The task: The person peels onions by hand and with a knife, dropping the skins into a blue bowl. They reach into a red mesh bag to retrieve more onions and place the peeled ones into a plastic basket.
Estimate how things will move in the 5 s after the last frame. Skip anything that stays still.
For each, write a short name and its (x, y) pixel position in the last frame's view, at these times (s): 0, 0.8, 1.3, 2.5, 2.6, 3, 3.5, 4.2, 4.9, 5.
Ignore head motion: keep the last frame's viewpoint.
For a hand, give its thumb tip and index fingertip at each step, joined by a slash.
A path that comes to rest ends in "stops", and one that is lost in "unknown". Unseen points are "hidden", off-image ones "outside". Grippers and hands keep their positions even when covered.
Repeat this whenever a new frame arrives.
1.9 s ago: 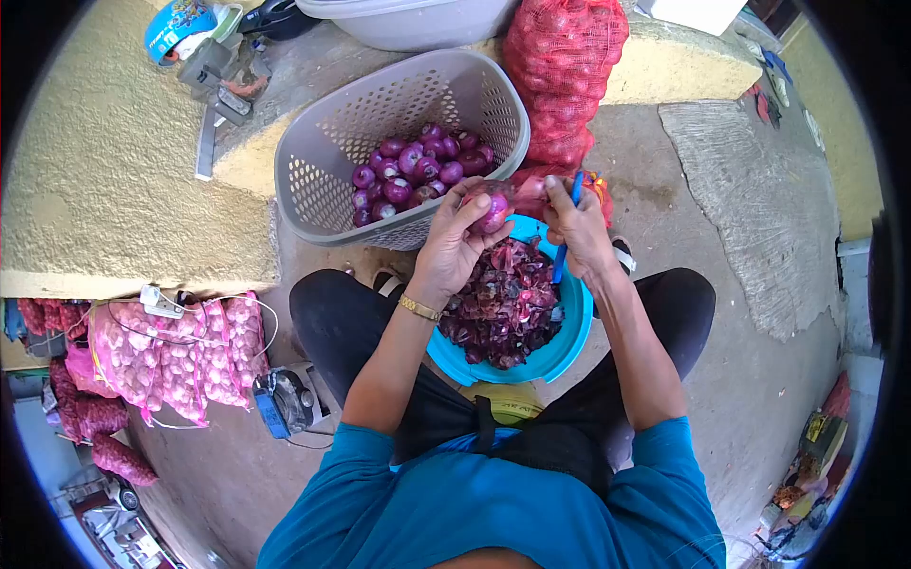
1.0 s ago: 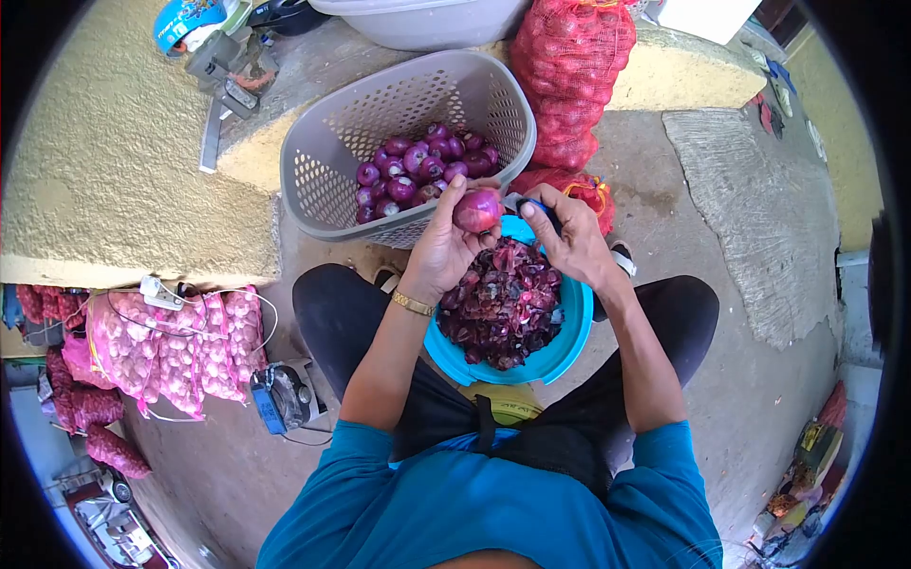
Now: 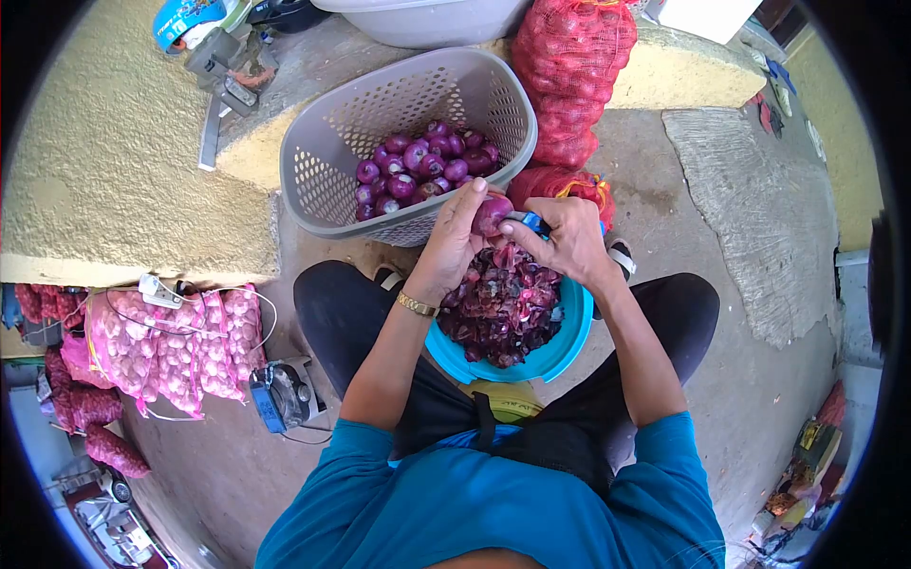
red onion: (492, 215) (493, 215) (487, 212) (473, 195) (477, 196) (490, 199) (493, 201) (483, 198) (497, 197) (491, 199)
blue-handled knife: (530, 220) (530, 220) (528, 245) (519, 253) (518, 246) (534, 203) (531, 209) (526, 241) (561, 184) (560, 193)
left hand: (473, 182)/(501, 193) (482, 183)/(496, 195) (459, 172)/(496, 191) (433, 167)/(473, 171) (440, 167)/(477, 169) (456, 173)/(486, 168) (461, 175)/(491, 171) (448, 170)/(484, 177) (480, 181)/(501, 171) (465, 174)/(498, 178)
right hand: (505, 229)/(538, 227) (505, 229)/(542, 229) (505, 265)/(539, 246) (511, 273)/(509, 247) (511, 269)/(516, 243) (515, 209)/(529, 202) (508, 218)/(536, 211) (506, 254)/(531, 238) (550, 190)/(549, 196) (543, 198)/(551, 203)

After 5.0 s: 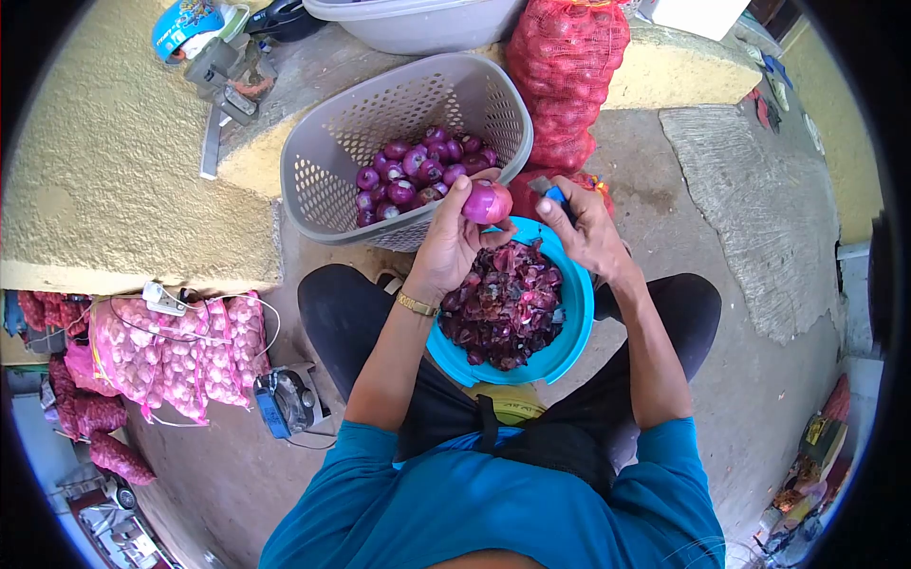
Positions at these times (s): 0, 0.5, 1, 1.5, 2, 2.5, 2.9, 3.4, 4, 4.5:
red onion: (487, 202) (492, 228) (495, 234) (493, 240) (496, 241) (493, 230) (485, 212) (496, 243) stops
blue-handled knife: (555, 195) (528, 228) (534, 230) (535, 234) (535, 234) (537, 243) (541, 254) (536, 235) (536, 241) (541, 255)
left hand: (460, 179)/(494, 182) (466, 181)/(510, 215) (477, 186)/(508, 211) (486, 189)/(511, 226) (487, 187)/(510, 225) (479, 183)/(506, 216) (453, 168)/(503, 196) (484, 186)/(515, 234) (486, 190)/(517, 235) (491, 197)/(526, 243)
right hand: (538, 200)/(547, 204) (505, 252)/(532, 229) (509, 263)/(544, 233) (511, 264)/(548, 237) (513, 255)/(544, 236) (512, 257)/(543, 248) (515, 290)/(547, 262) (516, 255)/(549, 235) (514, 257)/(538, 243) (516, 270)/(548, 259)

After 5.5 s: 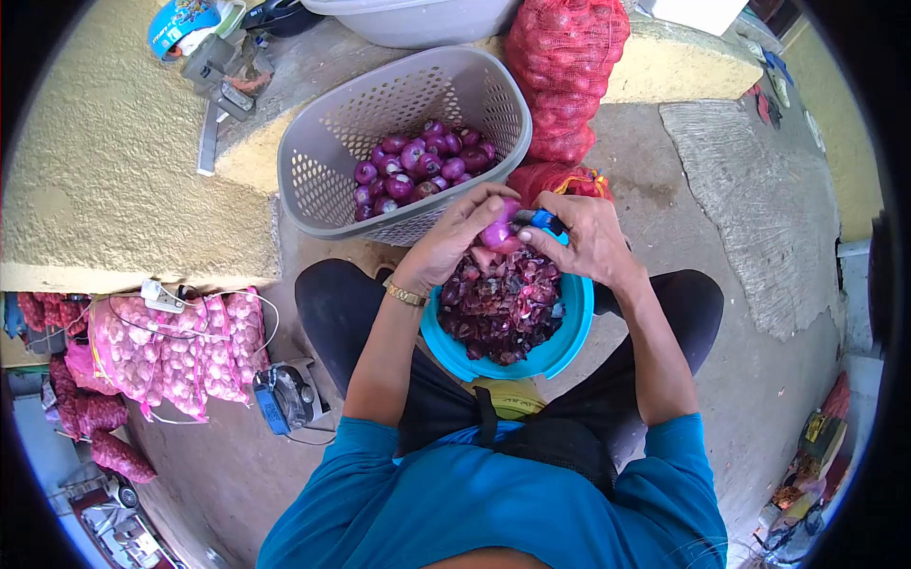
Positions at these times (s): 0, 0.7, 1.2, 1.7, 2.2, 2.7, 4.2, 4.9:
red onion: (500, 225) (496, 218) (494, 223) (497, 237) (495, 227) (489, 215) (481, 190) (492, 188)
blue-handled knife: (542, 219) (532, 233) (543, 227) (537, 230) (541, 239) (570, 203) (540, 222) (543, 204)
left hand: (493, 190)/(516, 199) (481, 182)/(513, 206) (469, 174)/(516, 205) (478, 180)/(519, 224) (470, 172)/(517, 225) (464, 168)/(520, 206) (456, 173)/(478, 165) (466, 178)/(481, 159)
right hand: (524, 237)/(549, 223) (512, 247)/(543, 237) (523, 247)/(554, 228) (520, 252)/(552, 229) (522, 262)/(548, 234) (540, 209)/(546, 191) (507, 231)/(513, 219) (502, 225)/(525, 219)

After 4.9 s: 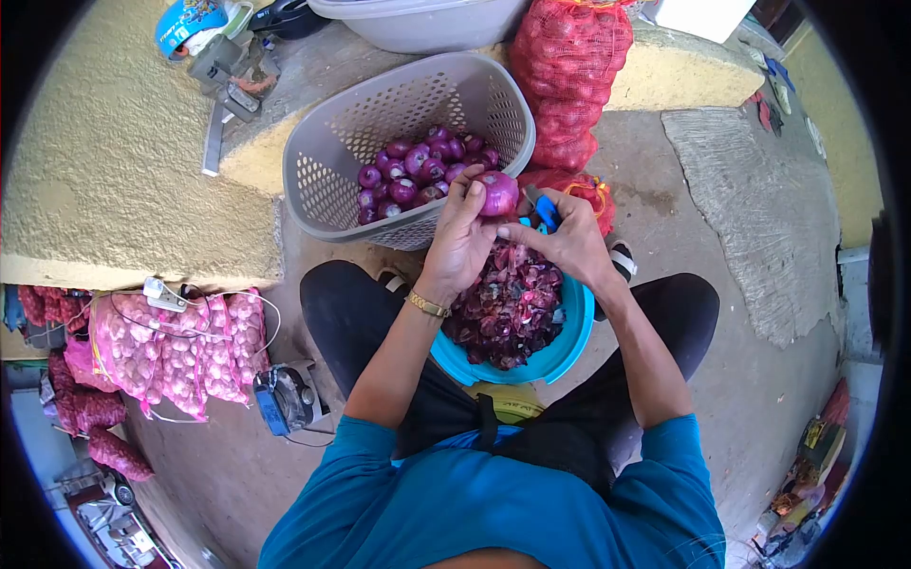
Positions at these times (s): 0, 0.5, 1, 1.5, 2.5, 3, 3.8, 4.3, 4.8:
red onion: (495, 193) (455, 183) hidden hidden hidden hidden hidden hidden hidden
blue-handled knife: (545, 211) (539, 258) (553, 257) (603, 211) (594, 213) (607, 210) (604, 219) (646, 181) (632, 189)
red mesh bag with yellow trim: (572, 192) (572, 192) (572, 192) (582, 166) (587, 157) (587, 155) (590, 161) (626, 138) (614, 157)
left hand: (470, 184)/(485, 165) (415, 173)/(468, 168) (474, 181)/(508, 197) (571, 219)/(572, 219) (562, 225)/(560, 222) (554, 224)/(549, 222) (555, 234)/(545, 235) (591, 190)/(581, 173) (564, 188)/(558, 189)
right hand: (505, 231)/(527, 225) (517, 277)/(525, 258) (537, 254)/(540, 255) (592, 210)/(616, 216) (585, 218)/(594, 213) (597, 212)/(607, 205) (590, 217)/(600, 221) (629, 184)/(637, 190) (621, 198)/(632, 200)

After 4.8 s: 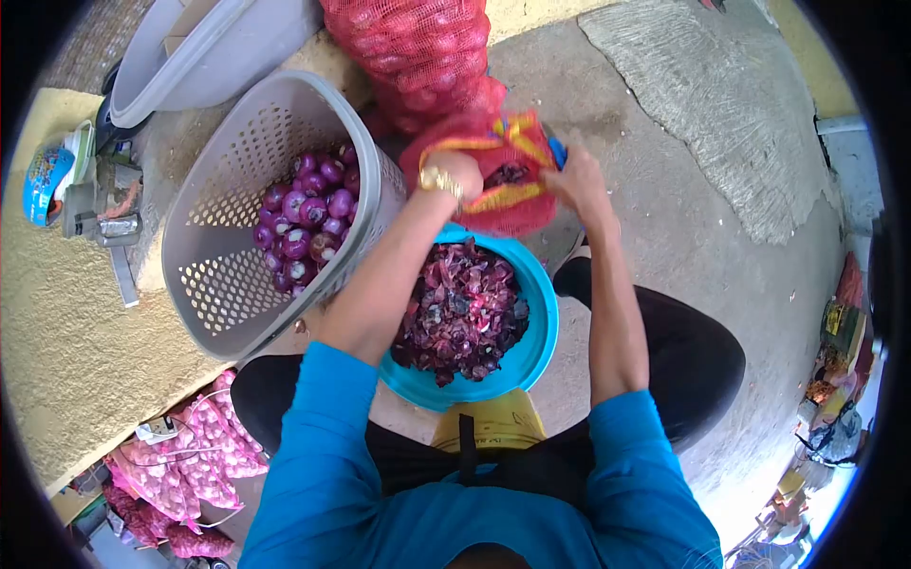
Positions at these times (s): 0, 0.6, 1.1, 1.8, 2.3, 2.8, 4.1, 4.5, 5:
blue-handled knife: (557, 149) (571, 173) (539, 167) (542, 180) (538, 170) (543, 174) (537, 173) (552, 168) (585, 130)
red mesh bag with yellow trim: (485, 172) (492, 175) (504, 167) (496, 174) (492, 166) (490, 171) (501, 180) (503, 186) (505, 134)
handful of unpeeled onions: hidden hidden hidden hidden hidden hidden (483, 174) (447, 177) (450, 228)
left hand: (463, 183)/(459, 181) (475, 214)/(475, 192) (507, 176)/(500, 173) (508, 191)/(505, 177) (498, 195)/(497, 189) (515, 186)/(504, 178) (473, 142)/(490, 149) (435, 147)/(460, 148) (425, 205)/(444, 201)
right hand: (544, 169)/(561, 162) (552, 187)/(570, 176) (527, 177)/(544, 170) (531, 192)/(547, 185) (525, 181)/(543, 175) (529, 186)/(546, 180) (528, 190)/(540, 169) (545, 174)/(549, 166) (557, 82)/(556, 90)

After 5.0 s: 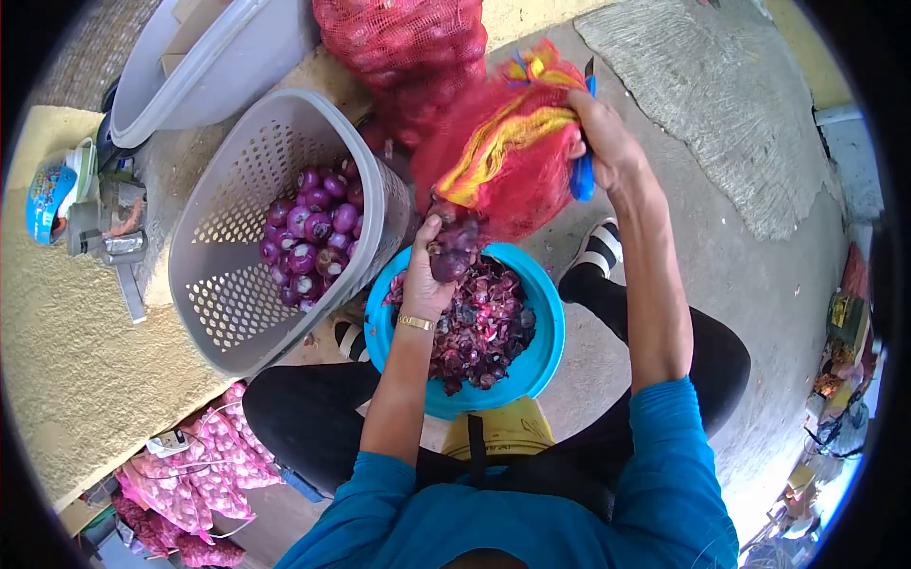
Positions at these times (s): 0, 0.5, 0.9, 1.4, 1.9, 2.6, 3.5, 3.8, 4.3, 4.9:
blue-handled knife: (585, 142) (644, 160) (598, 126) (540, 171) (515, 165) (508, 171) (459, 206) (473, 207) (521, 208) (546, 206)
red mesh bag with yellow trim: (505, 149) (529, 136) (528, 159) (532, 141) (542, 171) (549, 168) (501, 186) (503, 192) (493, 189) (493, 189)
handful of unpeeled onions: (454, 243) (448, 243) (475, 163) (517, 221) (503, 201) (501, 208) (456, 256) (467, 258) (469, 280) (488, 210)
left hand: (429, 221)/(448, 216) (438, 222)/(439, 202) (478, 139)/(474, 140) (518, 203)/(529, 195) (498, 187)/(503, 174) (502, 197)/(506, 183) (454, 246)/(460, 225) (465, 246)/(471, 223) (472, 265)/(474, 247) (492, 193)/(474, 196)
right hand: (556, 95)/(555, 103) (609, 79)/(611, 86) (578, 99)/(584, 114) (527, 160)/(543, 149) (509, 201)/(518, 174) (532, 170)/(555, 145) (488, 193)/(499, 179) (499, 206)/(506, 197) (516, 183)/(500, 199) (535, 201)/(536, 216)

